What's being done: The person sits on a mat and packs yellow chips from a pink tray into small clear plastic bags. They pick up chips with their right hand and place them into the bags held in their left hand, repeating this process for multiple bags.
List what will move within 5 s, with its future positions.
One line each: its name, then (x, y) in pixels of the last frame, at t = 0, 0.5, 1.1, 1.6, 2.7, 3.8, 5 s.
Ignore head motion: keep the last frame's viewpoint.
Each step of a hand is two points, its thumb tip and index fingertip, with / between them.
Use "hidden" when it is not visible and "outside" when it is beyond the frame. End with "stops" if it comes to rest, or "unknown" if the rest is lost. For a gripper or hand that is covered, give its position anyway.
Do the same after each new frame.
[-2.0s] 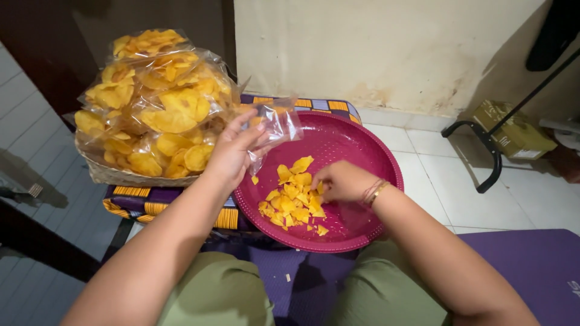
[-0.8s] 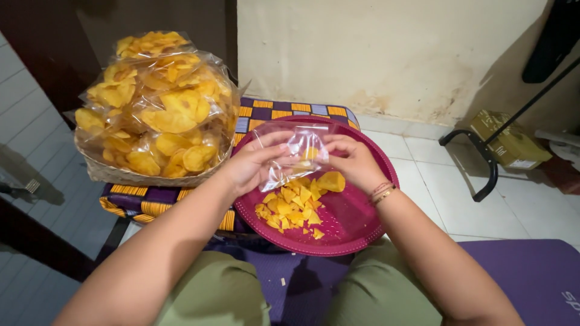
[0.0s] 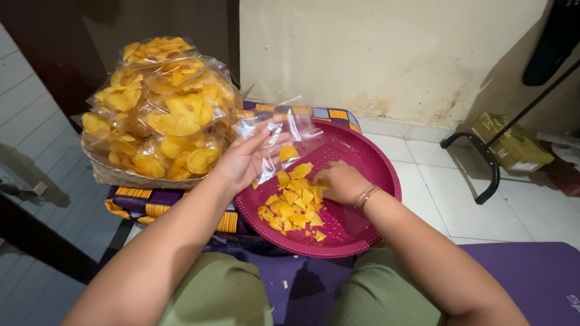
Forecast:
small yellow chip piece: (288, 153) (286, 151) (298, 163) hidden hidden hidden hidden
oblong yellow chip: hidden (323, 205) (324, 140) (285, 154) (277, 169) (267, 160) (266, 160)
small yellow chip piece: hidden hidden hidden hidden (330, 143) (282, 158) hidden
left hand: (270, 128)/(279, 119) (266, 124)/(271, 121) (283, 137)/(291, 129) (276, 131)/(283, 125) (280, 140)/(289, 132) (266, 128)/(273, 121) (262, 128)/(270, 117)
right hand: (321, 195)/(314, 184) (326, 205)/(322, 195) (337, 145)/(339, 141) (335, 137)/(332, 130) (330, 143)/(333, 143) (320, 192)/(318, 190) (331, 157)/(327, 147)

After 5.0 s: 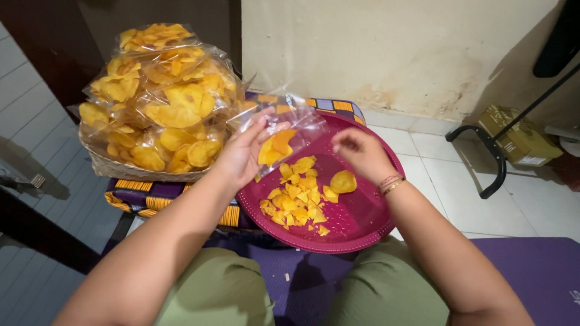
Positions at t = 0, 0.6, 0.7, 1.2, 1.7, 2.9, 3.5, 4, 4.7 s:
small clear plastic bag: (279, 132) (279, 132) (280, 133) (292, 143) (290, 136) (286, 136) (300, 151) (281, 131) (280, 130)
large half-round yellow chip: (304, 164) (304, 164) (304, 164) (304, 164) (304, 164) (304, 164) (304, 164) (304, 164) (323, 165)
oblong yellow chip: (267, 152) (267, 153) (268, 155) (277, 165) (272, 159) (269, 159) hidden hidden hidden
oval yellow chip: hidden (321, 188) (322, 184) (331, 133) (299, 141) (289, 139) hidden hidden hidden
small round yellow chip: hidden hidden hidden hidden (345, 128) (348, 121) (309, 158) (265, 127) hidden
left hand: (263, 119)/(272, 109) (264, 120)/(272, 108) (264, 124)/(272, 113) (281, 133)/(292, 125) (270, 120)/(282, 114) (273, 135)/(283, 123) (289, 151)/(301, 142) (258, 115)/(278, 108) (262, 147)/(269, 118)
right hand: (334, 149)/(330, 139) (330, 186)/(327, 181) (331, 182)/(328, 179) (340, 135)/(340, 127) (347, 128)/(342, 121) (353, 126)/(356, 119) (320, 153)/(321, 143) (315, 173)/(309, 155) (335, 167)/(330, 163)

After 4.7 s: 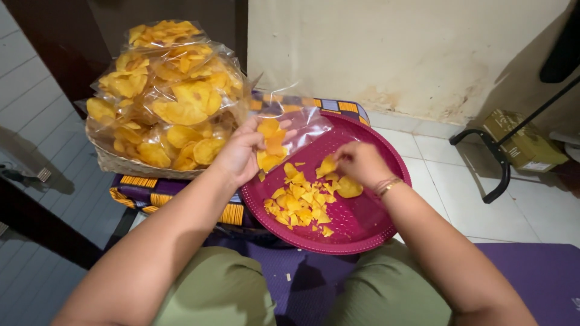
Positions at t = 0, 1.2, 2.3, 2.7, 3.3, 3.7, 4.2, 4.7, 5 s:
small clear plastic bag: (285, 129) (306, 150) (287, 127) (289, 128) (291, 129) (289, 129) (305, 140) (306, 138) (289, 128)
large half-round yellow chip: (327, 166) (300, 143) (267, 119) (271, 121) (272, 121) (271, 121) (290, 133) (288, 132) (269, 120)
triangular yellow chip: hidden hidden hidden hidden hidden (322, 174) (328, 145) (314, 159) (299, 141)
triangular yellow chip: hidden hidden hidden hidden hidden hidden hidden (355, 125) (330, 173)
left hand: (267, 147)/(275, 117) (308, 157)/(314, 145) (276, 125)/(284, 125) (279, 128)/(287, 129) (278, 130)/(285, 128) (278, 130)/(285, 127) (297, 142)/(303, 135) (296, 140)/(302, 137) (278, 127)/(284, 125)
right hand: (339, 169)/(334, 165) (320, 151)/(328, 145) (315, 193)/(316, 183) (319, 170)/(322, 177) (315, 200)/(314, 192) (331, 174)/(328, 171) (339, 143)/(336, 143) (363, 124)/(360, 128) (332, 167)/(333, 170)

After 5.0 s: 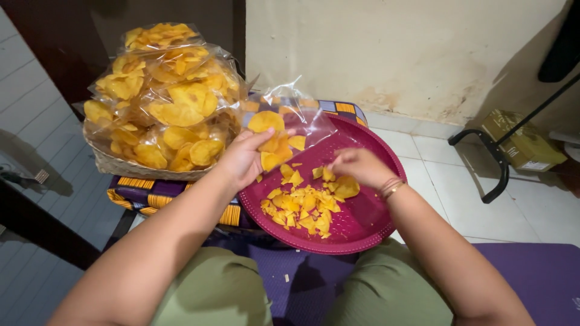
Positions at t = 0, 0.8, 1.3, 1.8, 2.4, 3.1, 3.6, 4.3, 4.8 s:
small clear plastic bag: (286, 129) (282, 129) (288, 129) (295, 134) (300, 141) (297, 136) (295, 133) stops
large half-round yellow chip: (266, 121) (263, 123) (270, 123) (275, 130) (286, 134) (278, 128) stops
triangular yellow chip: (296, 142) (292, 146) (298, 147) (302, 153) hidden hidden hidden hidden hidden
broad yellow chip piece: hidden (319, 173) (352, 154) (352, 129) (309, 163) (304, 153) stops
left hand: (275, 128)/(281, 126) (273, 130)/(278, 128) (278, 131)/(284, 130) (283, 136)/(288, 131) (293, 143)/(300, 138) (286, 134)/(287, 130) (280, 135)/(283, 129) stops
right hand: (330, 167)/(331, 170) (330, 172)/(326, 170) (361, 146)/(357, 149) (368, 129)/(362, 130) (342, 134)/(340, 133) (291, 210)/(282, 194) (320, 182)/(314, 182) (320, 206)/(316, 194) (353, 136)/(360, 122)

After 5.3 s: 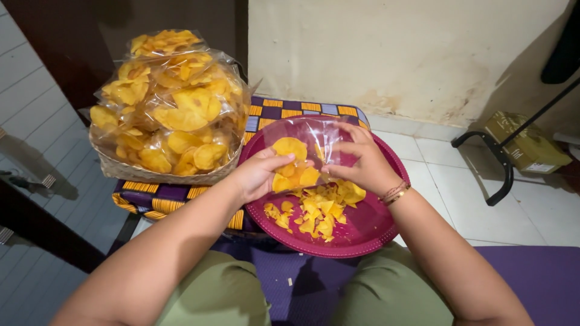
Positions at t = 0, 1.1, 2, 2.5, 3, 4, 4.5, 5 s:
small clear plastic bag: (302, 155) (283, 123) (288, 134) (289, 134) (291, 137) (301, 153) (287, 131) (285, 130)
large half-round yellow chip: (290, 148) (255, 118) (259, 127) (260, 128) (265, 131) (285, 147) (259, 124) (258, 124)
left hand: (297, 155)/(303, 150) (265, 121)/(275, 105) (272, 132)/(282, 117) (273, 131)/(283, 116) (278, 135)/(286, 123) (292, 154)/(304, 145) (269, 126)/(280, 113) (266, 124)/(275, 111)
right hand: (325, 171)/(327, 154) (314, 218)/(305, 196) (329, 215)/(319, 194) (335, 198)/(325, 186) (342, 152)/(339, 143) (330, 160)/(326, 141) (355, 133)/(355, 119) (303, 224)/(291, 199)

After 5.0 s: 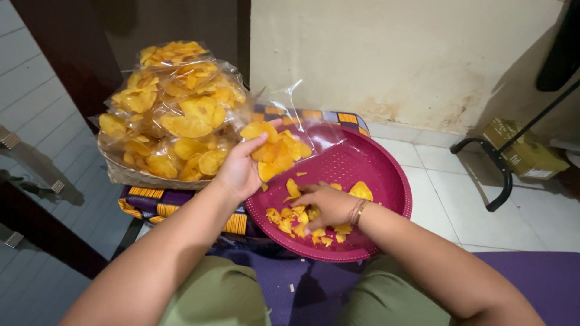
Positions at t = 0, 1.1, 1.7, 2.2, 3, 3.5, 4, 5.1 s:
small clear plastic bag: (285, 138) (290, 150) (293, 150) (299, 158) stops
large half-round yellow chip: (259, 131) (268, 142) (271, 144) (282, 151) stops
bunch of yellow chip pieces: hidden (332, 187) (352, 149) (339, 154) (336, 161) (324, 179) (324, 180) (318, 177)
left hand: (267, 132)/(276, 119) (279, 144)/(284, 137) (281, 144)/(285, 138) (292, 155)/(299, 148) (291, 157)/(301, 148) (291, 160)/(304, 151) (293, 160)/(306, 152) (288, 157)/(299, 148)
right hand: (304, 230)/(292, 206) (325, 202)/(322, 194) (346, 156)/(346, 139) (343, 155)/(337, 144) (334, 160)/(329, 153) (338, 162)/(332, 151) (332, 161)/(325, 152) (344, 145)/(343, 137)

